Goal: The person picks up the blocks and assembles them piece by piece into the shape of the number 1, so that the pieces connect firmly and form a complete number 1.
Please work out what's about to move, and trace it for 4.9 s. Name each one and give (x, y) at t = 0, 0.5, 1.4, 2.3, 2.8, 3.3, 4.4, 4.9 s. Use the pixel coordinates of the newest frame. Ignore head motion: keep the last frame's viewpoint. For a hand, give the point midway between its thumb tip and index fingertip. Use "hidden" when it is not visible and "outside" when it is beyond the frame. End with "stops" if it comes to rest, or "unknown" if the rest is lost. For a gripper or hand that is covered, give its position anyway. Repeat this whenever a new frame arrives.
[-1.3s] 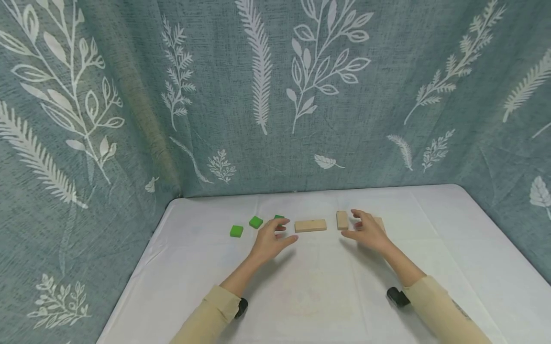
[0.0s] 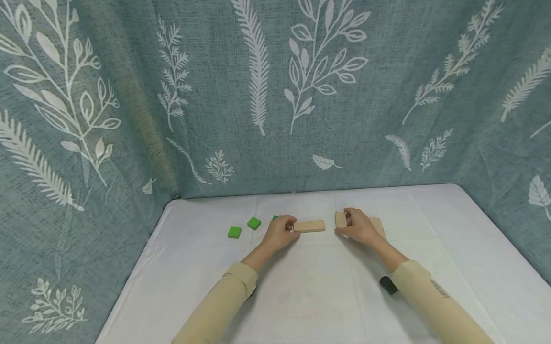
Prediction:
long wooden block: (309, 226) (309, 226) (308, 228) (308, 240) (309, 249) (310, 263) (314, 296) (316, 304)
left hand: (287, 225) (288, 225) (287, 228) (286, 239) (286, 250) (286, 262) (289, 294) (291, 301)

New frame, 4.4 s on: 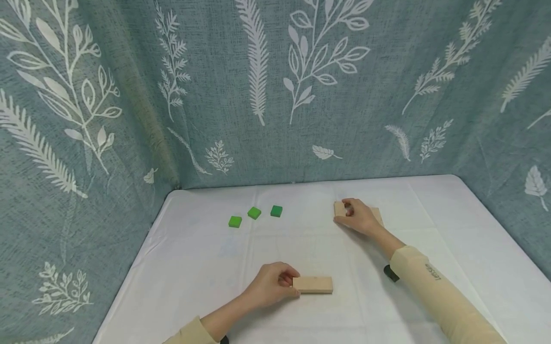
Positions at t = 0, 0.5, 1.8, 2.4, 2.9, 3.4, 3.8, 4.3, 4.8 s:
short wooden block: (339, 209) (340, 210) (340, 210) (340, 210) (339, 210) (338, 213) (334, 217) (329, 225) (324, 238)
right hand: (327, 208) (327, 208) (330, 208) (329, 208) (329, 209) (327, 211) (324, 214) (319, 222) (316, 235)

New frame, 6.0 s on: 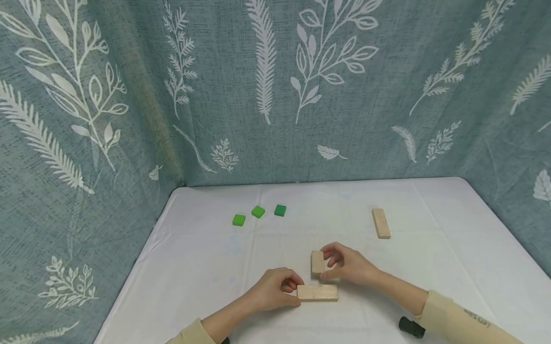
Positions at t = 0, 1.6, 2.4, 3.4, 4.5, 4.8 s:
right hand: (309, 259) (307, 268) (307, 267) (308, 267) (324, 252) (331, 245)

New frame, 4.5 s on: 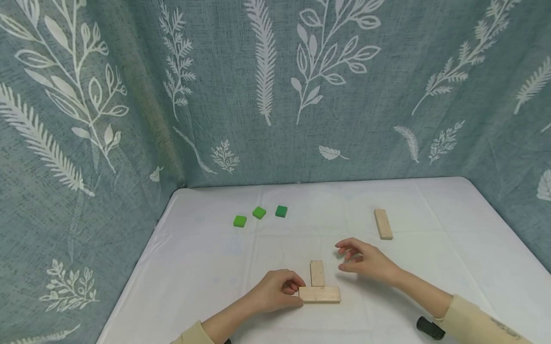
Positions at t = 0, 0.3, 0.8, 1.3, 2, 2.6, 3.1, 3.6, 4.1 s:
right hand: (325, 253) (333, 246) (341, 237) (351, 227) (365, 214) (369, 213) (369, 216) (367, 219) (367, 220)

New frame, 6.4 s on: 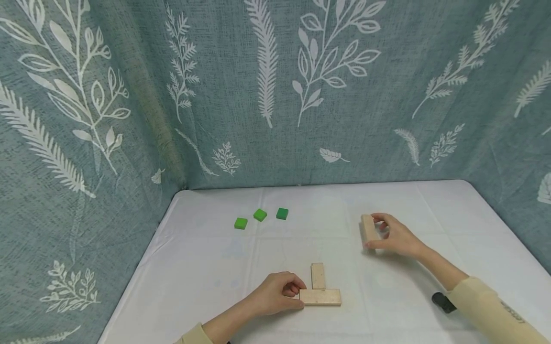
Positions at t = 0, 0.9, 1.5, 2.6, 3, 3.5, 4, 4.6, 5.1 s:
long wooden block: (369, 230) (353, 235) (340, 238) (320, 245) (319, 246) stops
right hand: (355, 227) (340, 230) (327, 233) (307, 240) stops

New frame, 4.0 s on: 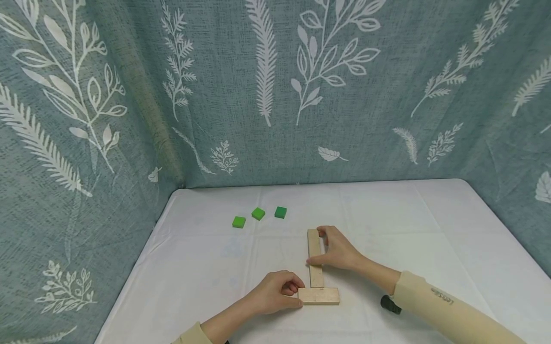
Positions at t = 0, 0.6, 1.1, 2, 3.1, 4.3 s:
right hand: (301, 242) (302, 240) (304, 239) (305, 233) (294, 217) (278, 208)

